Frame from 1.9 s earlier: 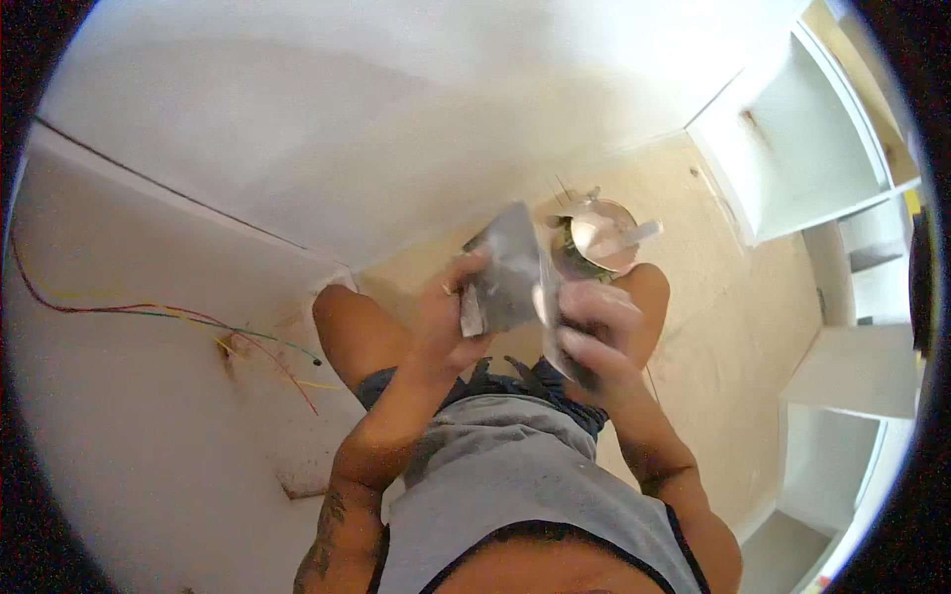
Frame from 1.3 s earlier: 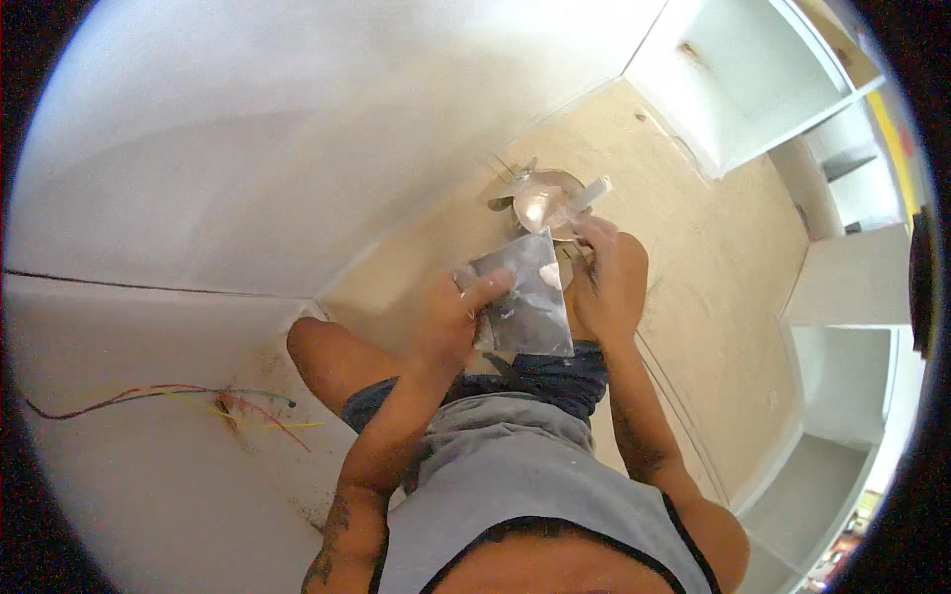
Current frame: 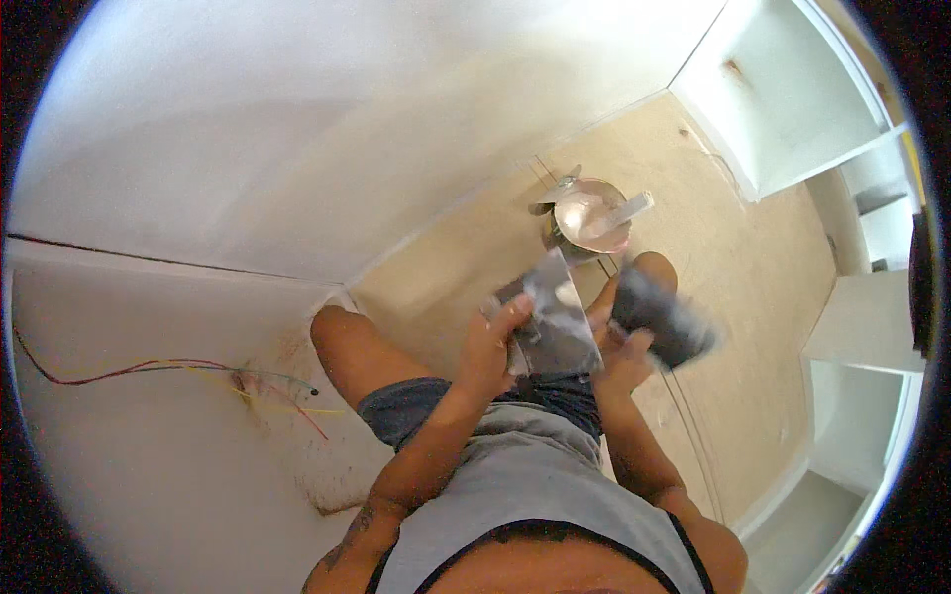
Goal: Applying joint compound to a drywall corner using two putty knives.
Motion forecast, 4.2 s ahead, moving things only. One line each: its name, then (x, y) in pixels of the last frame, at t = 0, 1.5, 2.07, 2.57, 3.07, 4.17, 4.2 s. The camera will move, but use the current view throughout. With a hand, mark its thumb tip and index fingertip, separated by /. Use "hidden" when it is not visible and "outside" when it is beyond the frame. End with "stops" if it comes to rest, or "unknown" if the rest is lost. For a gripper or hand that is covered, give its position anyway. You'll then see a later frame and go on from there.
metal putty knife: (550, 319) (577, 273) (576, 248) (484, 320) (480, 324) (557, 243) (562, 240)
metal putty knife: (661, 316) (614, 280) (593, 261) (632, 262) (580, 207) (659, 238) (666, 236)
left hand: (531, 300)/(536, 290) (556, 261)/(569, 256) (578, 260)/(576, 260) (468, 315)/(470, 317) (470, 324)/(472, 332) (540, 216)/(556, 220) (543, 213)/(560, 218)
right hand: (618, 299)/(618, 302) (595, 302)/(604, 254) (607, 275)/(613, 247) (636, 250)/(634, 255) (569, 215)/(576, 213) (656, 254)/(661, 236) (658, 255)/(664, 237)

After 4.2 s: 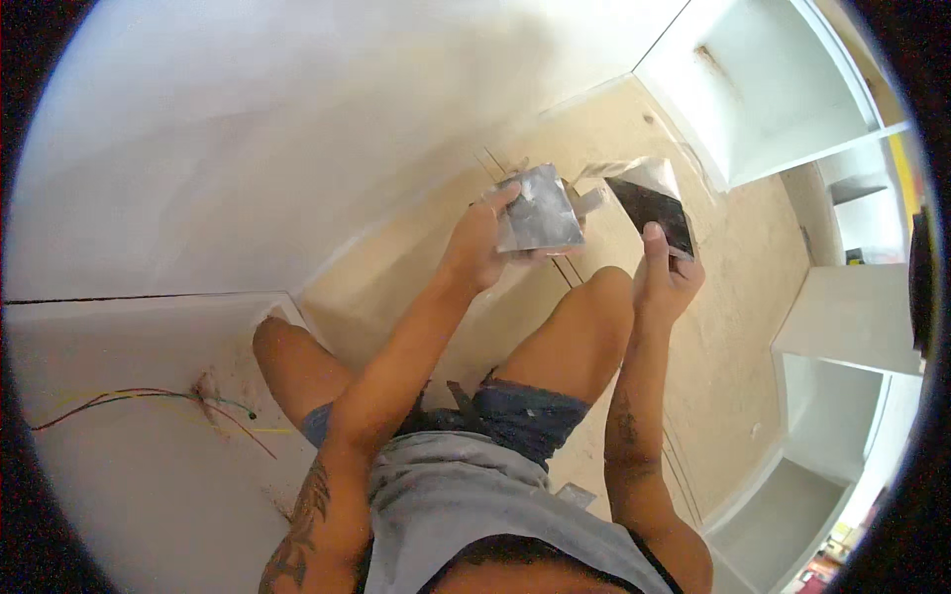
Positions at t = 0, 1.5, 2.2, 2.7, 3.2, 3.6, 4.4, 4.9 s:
metal putty knife: (539, 211) (358, 339) (301, 353) (254, 354) (293, 360) (341, 356) (346, 351) (349, 348)
metal putty knife: (654, 206) (468, 292) (378, 329) (321, 313) (352, 332) (366, 280) (342, 262) (214, 235)
left hand: (518, 181)/(536, 188) (295, 312)/(324, 312) (248, 351)/(271, 332) (266, 377)/(222, 333) (289, 391)/(301, 366) (333, 377)/(344, 355) (346, 388)/(356, 374) (339, 371)/(348, 362)
right hand: (645, 226)/(651, 208) (448, 301)/(464, 255) (347, 292)/(340, 293) (342, 321)/(333, 317) (359, 337)/(359, 333) (365, 280)/(365, 277) (333, 257)/(336, 251) (203, 237)/(208, 221)

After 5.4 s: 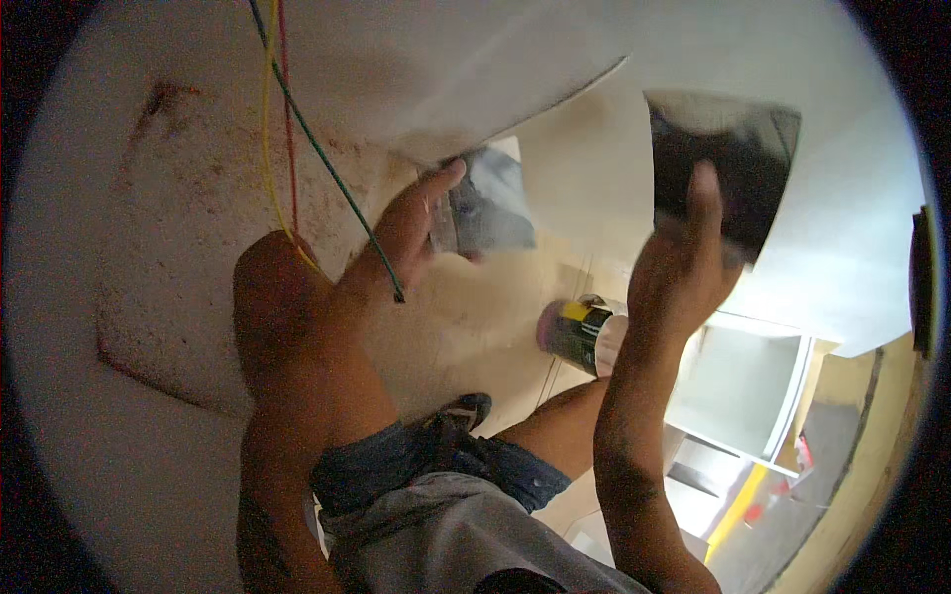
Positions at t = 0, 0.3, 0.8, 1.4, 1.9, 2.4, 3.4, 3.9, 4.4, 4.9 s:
metal putty knife: (484, 200) (559, 242) (582, 248) (411, 307) (398, 303) (387, 299) (512, 227) (552, 229) (466, 320) hidden
metal putty knife: (721, 171) (621, 298) (607, 270) (465, 209) (447, 193) (514, 159) (667, 262) (658, 248) (600, 269) (425, 191)
left hand: (465, 173)/(485, 181) (519, 190)/(550, 204) (563, 272)/(618, 239) (401, 307)/(410, 304) (418, 314)/(419, 316) (365, 297)/(367, 294) (478, 201)/(499, 200) (534, 233)/(551, 204) (425, 322)/(471, 312) (414, 349)/(409, 346)
right hand: (697, 176)/(703, 165) (573, 284)/(621, 253) (643, 285)/(625, 262) (469, 212)/(465, 200) (445, 193)/(440, 190) (526, 151)/(518, 145) (644, 293)/(677, 260) (639, 270)/(658, 240) (623, 289)/(602, 258) (425, 190)/(421, 184)

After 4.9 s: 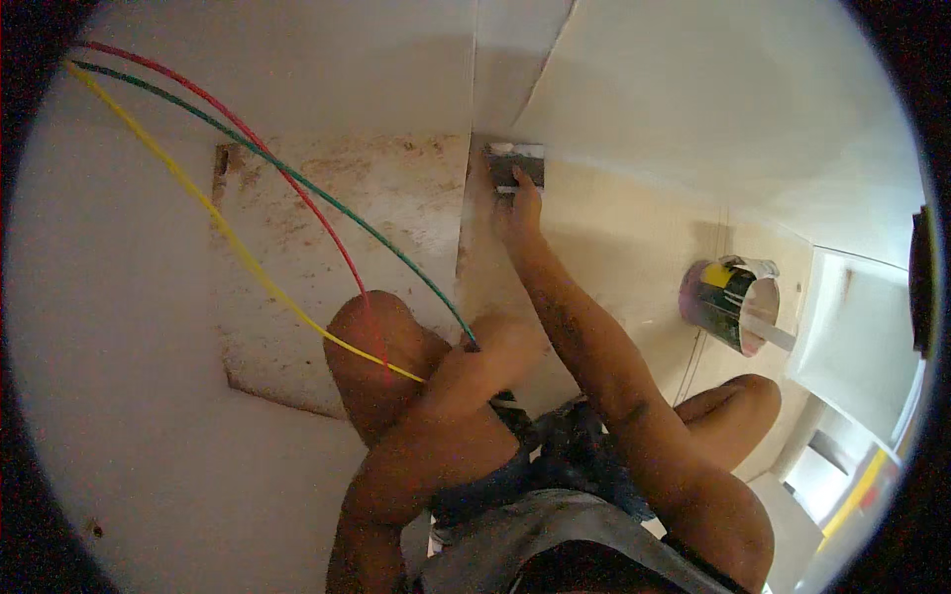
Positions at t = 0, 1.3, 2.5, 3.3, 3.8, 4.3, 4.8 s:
metal putty knife: hidden (537, 304) (632, 346) (512, 316) (465, 252) (509, 252) (613, 370)
metal putty knife: (517, 166) outside (606, 207) (528, 123) hidden (814, 100) (711, 279)
left hand: (527, 344)/(522, 341) (530, 304)/(522, 303) (608, 304)/(616, 293) (468, 281)/(492, 271) (420, 210)/(443, 201) (435, 222)/(489, 190) (534, 316)/(586, 266)
right hand: (515, 166)/(511, 159) outside (606, 219)/(603, 202) (528, 112)/(524, 105) unknown

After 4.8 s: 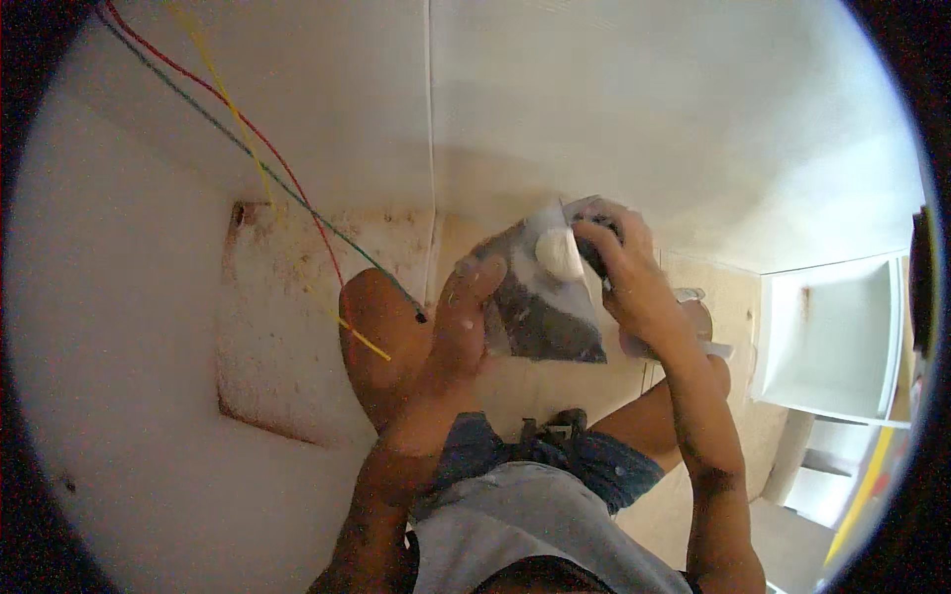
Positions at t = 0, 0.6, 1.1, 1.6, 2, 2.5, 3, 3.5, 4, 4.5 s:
metal putty knife: (542, 290) (482, 294) (557, 300) (549, 289) (581, 298) (461, 290) (548, 307) (547, 294) (388, 253) (391, 232)
metal putty knife: (597, 245) (535, 101) (610, 308) (658, 313) (638, 301) (540, 266) (461, 227) (488, 209) (460, 146) (558, 104)
left hand: (493, 253)/(519, 240) (442, 292)/(440, 274) (514, 279)/(538, 268) (534, 319)/(539, 278) (550, 328)/(593, 293) (453, 302)/(457, 274) (535, 321)/(552, 304) (514, 321)/(530, 290) (373, 272)/(372, 229) (376, 253)/(370, 224)
right hand: (610, 264)/(589, 221) (508, 123)/(501, 80) (586, 318)/(590, 285) (684, 328)/(677, 303) (665, 300)/(638, 287) (552, 269)/(544, 259) (460, 227)/(458, 228) (476, 208)/(479, 203) (471, 135)/(461, 132) (574, 80)/(535, 65)

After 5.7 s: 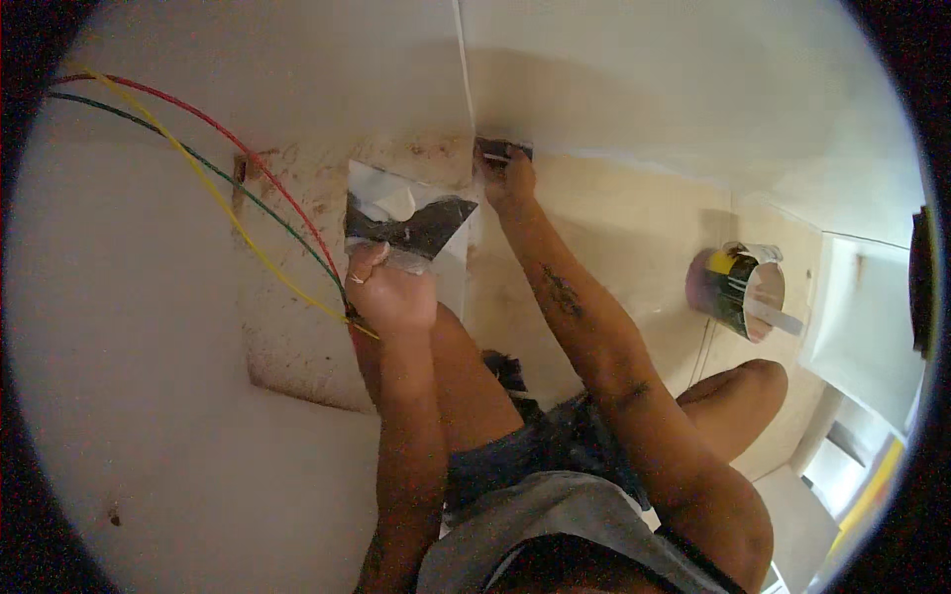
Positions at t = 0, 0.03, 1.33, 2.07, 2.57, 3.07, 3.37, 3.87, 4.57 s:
metal putty knife: (404, 217) (403, 216) (422, 163) (544, 268) (571, 273) (486, 237) (472, 183) (614, 268) (592, 272)
metal putty knife: (502, 153) (501, 151) (626, 126) (501, 159) (520, 132) (540, 15) (625, 122) (717, 361) hidden
left hand: (373, 250)/(374, 212) (372, 248)/(374, 210) (394, 188)/(397, 166) (492, 276)/(502, 239) (516, 266)/(526, 236) (440, 281)/(438, 261) (431, 220)/(452, 188) (560, 245)/(588, 232) (530, 241)/(556, 231)
right hand: (505, 143)/(499, 134) (505, 140)/(500, 130) (656, 130)/(623, 101) (495, 159)/(491, 157) (518, 128)/(518, 116) outside unknown

